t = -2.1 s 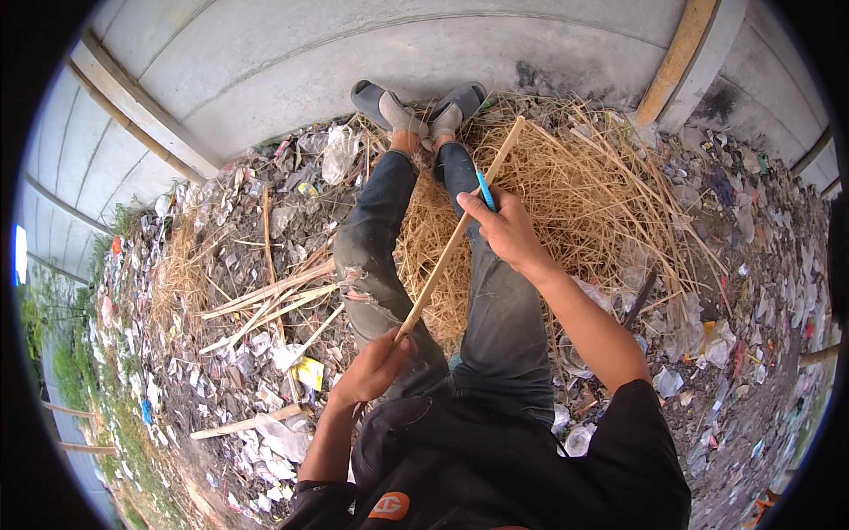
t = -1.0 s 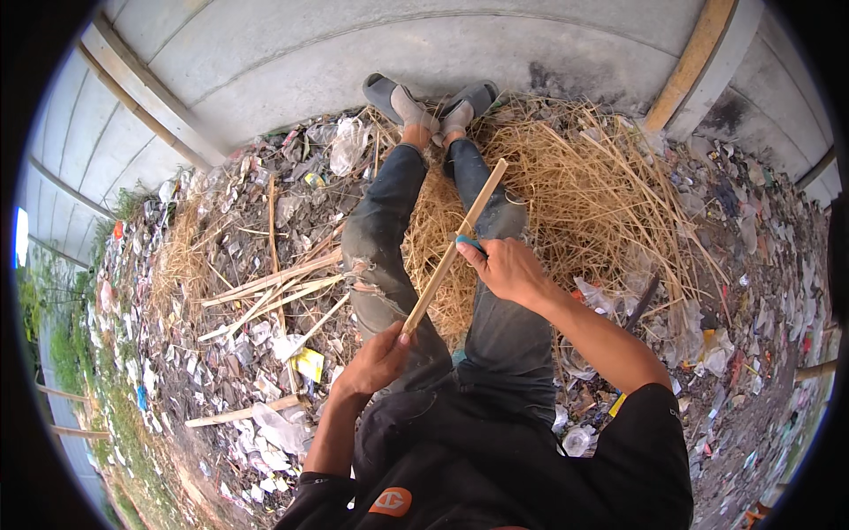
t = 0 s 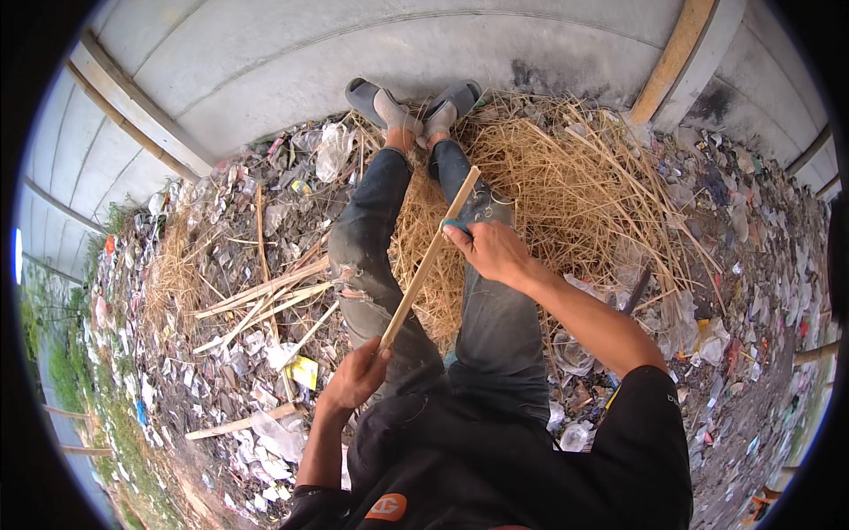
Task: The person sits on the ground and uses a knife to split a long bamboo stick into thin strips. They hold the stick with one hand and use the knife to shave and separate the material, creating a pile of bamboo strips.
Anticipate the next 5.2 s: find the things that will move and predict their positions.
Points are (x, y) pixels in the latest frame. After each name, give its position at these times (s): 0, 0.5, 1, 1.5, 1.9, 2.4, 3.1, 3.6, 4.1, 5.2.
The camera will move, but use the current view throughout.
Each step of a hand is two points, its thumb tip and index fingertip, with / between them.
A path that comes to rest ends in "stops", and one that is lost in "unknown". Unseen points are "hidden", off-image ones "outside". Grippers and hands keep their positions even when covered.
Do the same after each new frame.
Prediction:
long flat bamboo strip: (414, 288) (410, 312) (382, 269) (398, 268) (387, 254) (392, 268) (410, 324) (397, 277) (417, 323) (387, 306)
blue utility knife: (459, 227) (503, 187) (477, 206) (415, 292) (413, 254) (417, 256) (521, 165) (422, 275) (545, 164) (548, 166)
left hand: (385, 356)/(387, 361) (378, 371)/(378, 375) (365, 316)/(379, 331) (389, 302)/(387, 298) (383, 286)/(374, 272) (388, 297)/(381, 281) (387, 357)/(383, 340) (386, 307)/(380, 292) (383, 364)/(381, 346) (376, 354)/(378, 342)
right hand: (445, 238)/(472, 255) (481, 196)/(507, 223) (465, 207)/(480, 231) (399, 301)/(437, 301) (405, 248)/(438, 254) (403, 258)/(440, 272) (498, 156)/(521, 194) (411, 273)/(445, 283) (527, 150)/(543, 188) (538, 155)/(548, 194)

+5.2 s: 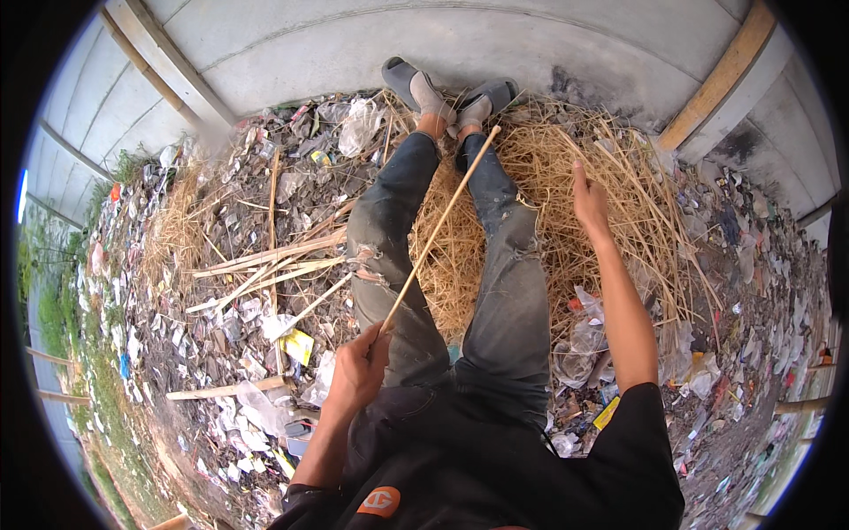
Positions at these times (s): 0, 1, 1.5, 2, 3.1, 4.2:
long flat bamboo strip: (403, 291) (428, 339) (374, 253) (396, 250) (412, 290) (405, 287)
blue utility knife: (581, 178) (575, 168) (485, 217) (457, 259) (501, 189) (537, 165)
left hand: (386, 339)/(389, 327) (397, 367)/(399, 361) (391, 272)/(385, 276) (413, 267)/(403, 278) (404, 310)/(395, 299) (386, 318)/(376, 313)
right hand: (573, 164)/(576, 204) (560, 158)/(566, 199) (471, 219)/(495, 225) (443, 266)/(471, 264) (490, 192)/(508, 222) (536, 165)/(546, 186)

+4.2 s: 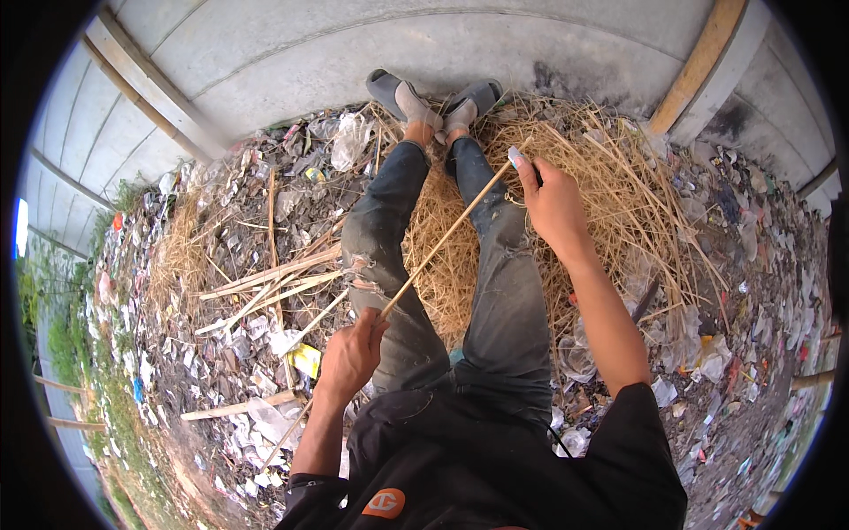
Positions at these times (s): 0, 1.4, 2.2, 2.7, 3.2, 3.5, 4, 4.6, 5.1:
long flat bamboo strip: (401, 293) (405, 272) (413, 285) (416, 283) (413, 282) (413, 271) (424, 273) (427, 264) (409, 267)
blue utility knife: (520, 163) (418, 266) (426, 288) (425, 290) (423, 293) (455, 270) (431, 313) (459, 226) (487, 199)
left hand: (383, 324)/(374, 319) (402, 298)/(396, 303) (408, 304)/(407, 308) (413, 301)/(412, 305) (412, 299)/(410, 305) (410, 294)/(406, 291) (402, 292)/(402, 269) (415, 297)/(409, 278) (394, 302)/(388, 289)
right hand: (518, 163)/(531, 183) (414, 268)/(426, 275) (423, 279)/(420, 281) (425, 284)/(435, 302) (423, 285)/(433, 302) (438, 256)/(448, 285) (420, 317)/(427, 309) (433, 227)/(444, 238) (487, 201)/(499, 218)

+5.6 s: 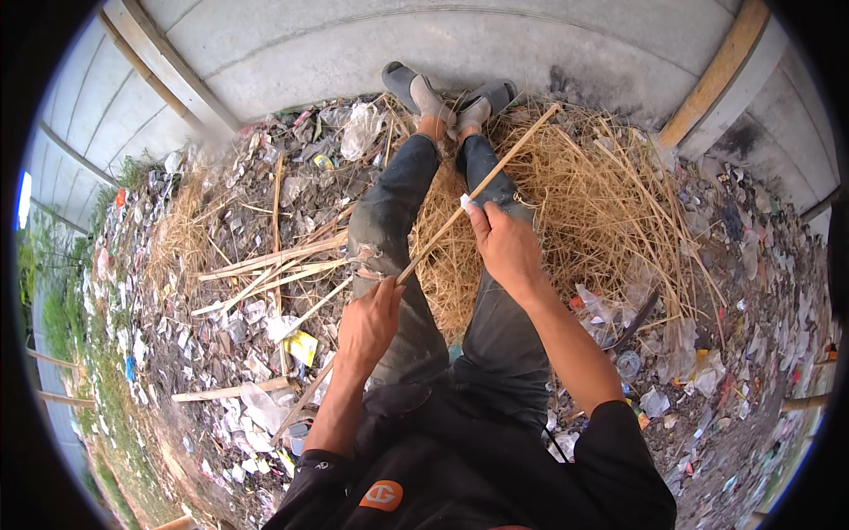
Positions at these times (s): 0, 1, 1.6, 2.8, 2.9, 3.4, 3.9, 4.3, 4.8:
long flat bamboo strip: (414, 264) (418, 252) (425, 266) (437, 242) (454, 239) (461, 242) (461, 249) (436, 245) (425, 281)
blue utility knife: (472, 207) (484, 241) (445, 313) (495, 214) (498, 209) (563, 161) (566, 159) (454, 265) (456, 269)
left hand: (401, 288)/(393, 282) (400, 290)/(394, 273) (410, 293)/(405, 279) (405, 290)/(413, 288) (407, 294)/(415, 293) (397, 316)/(402, 320) (408, 314)/(408, 317) (411, 287)/(410, 289) (410, 309)/(406, 308)
right hand: (466, 215)/(482, 229) (471, 216)/(477, 251) (430, 321)/(459, 313) (469, 215)/(479, 234) (467, 213)/(479, 223) (531, 146)/(534, 172) (533, 142)/(540, 174) (441, 270)/(466, 268) (448, 270)/(459, 264)

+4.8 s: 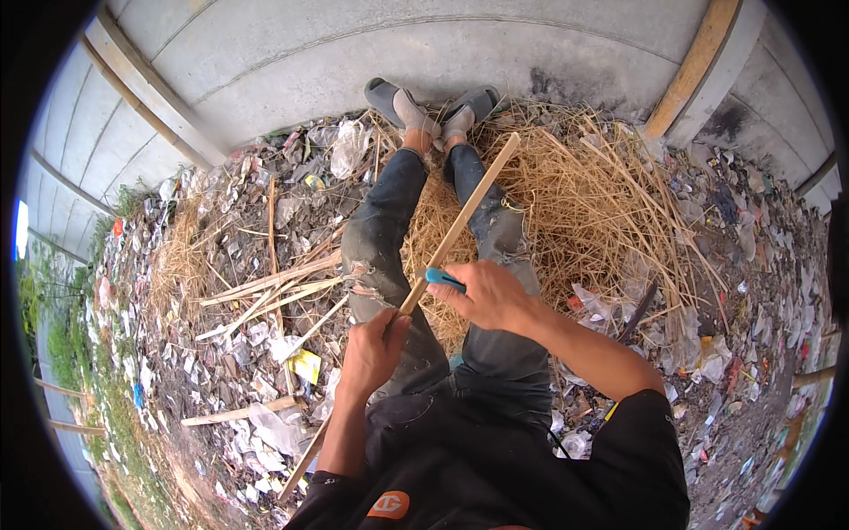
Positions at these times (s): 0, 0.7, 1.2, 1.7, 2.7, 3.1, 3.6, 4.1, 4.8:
long flat bamboo strip: (417, 294) (402, 295) (408, 304) (404, 278) (435, 281) (424, 290) (411, 311) (388, 251) (389, 244)
blue utility knife: (446, 280) (509, 201) (491, 218) (441, 261) (547, 183) (458, 273) (547, 192) (691, 263) (670, 461)
left hand: (403, 323)/(400, 322) (386, 332)/(382, 317) (394, 332)/(392, 317) (394, 306)/(392, 288) (394, 330)/(397, 310) (406, 322)/(403, 300) (388, 340)/(387, 325) (363, 317)/(380, 322) (365, 307)/(383, 310)
right hand: (436, 282)/(449, 274) (507, 206)/(515, 232) (469, 235)/(481, 247) (431, 266)/(458, 268) (524, 172)/(509, 184) (437, 282)/(454, 280) (545, 185)/(550, 220) (741, 292)/(697, 283) unknown

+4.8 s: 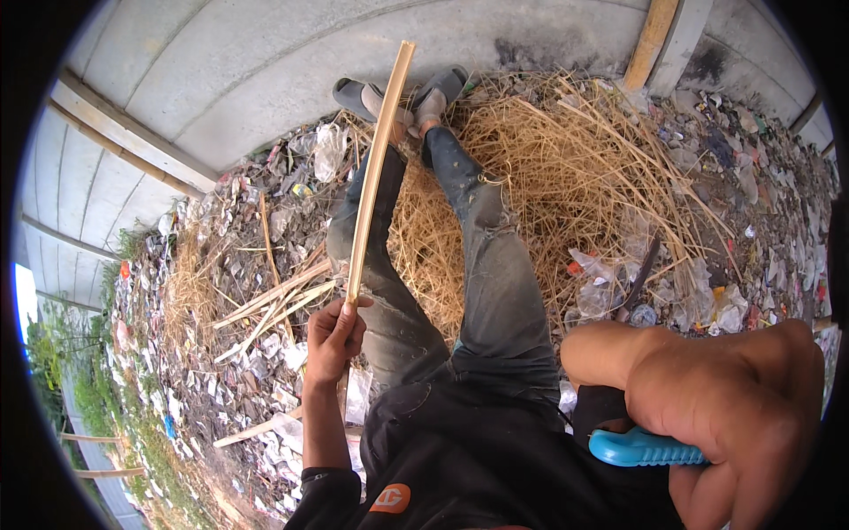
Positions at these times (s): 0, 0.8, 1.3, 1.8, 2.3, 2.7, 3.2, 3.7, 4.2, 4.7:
long flat bamboo strip: (361, 238) (366, 238) (442, 261) (570, 235) (632, 223) (632, 223) (632, 223) (632, 223) (632, 223) hidden
blue utility knife: (657, 449) (628, 439) (468, 243) (740, 215) (650, 258) (576, 229) (573, 276) (580, 250) (561, 226) hidden
left hand: (349, 303)/(369, 303) (353, 303)/(373, 304) (410, 326)/(423, 323) (312, 337)/(280, 320) (316, 360)/(283, 346) (306, 374)/(273, 363) (303, 366)/(278, 355) (347, 355)/(330, 342) (344, 333)/(336, 331) (325, 288)/(322, 300)

